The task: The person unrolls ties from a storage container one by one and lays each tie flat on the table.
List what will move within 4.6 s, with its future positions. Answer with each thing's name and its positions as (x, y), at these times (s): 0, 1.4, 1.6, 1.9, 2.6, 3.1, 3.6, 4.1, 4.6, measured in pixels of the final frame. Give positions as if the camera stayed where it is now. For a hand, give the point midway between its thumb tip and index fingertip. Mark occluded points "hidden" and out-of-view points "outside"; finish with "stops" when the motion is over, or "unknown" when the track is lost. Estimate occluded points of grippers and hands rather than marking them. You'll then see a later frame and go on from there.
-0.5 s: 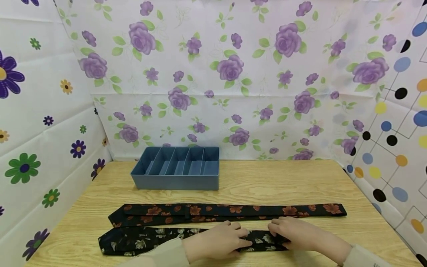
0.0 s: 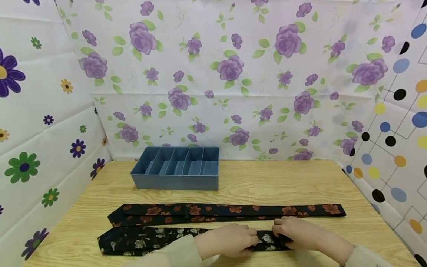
black tie with cream flowers: (191, 234) (198, 235) (198, 235) (199, 235) (202, 234) (203, 235) (205, 234) stops
left hand: (250, 250) (265, 248) stops
right hand: (277, 239) (285, 239) (288, 238) (291, 238) (294, 238) (297, 240) (302, 239) (308, 238) (312, 240)

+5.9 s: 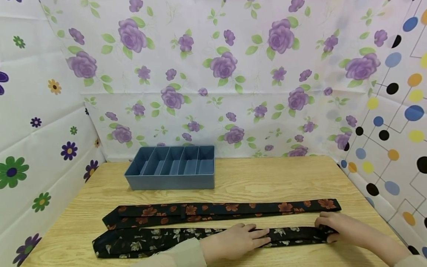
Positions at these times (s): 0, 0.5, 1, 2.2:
right hand: (315, 235) (322, 235) (324, 234) (333, 230)

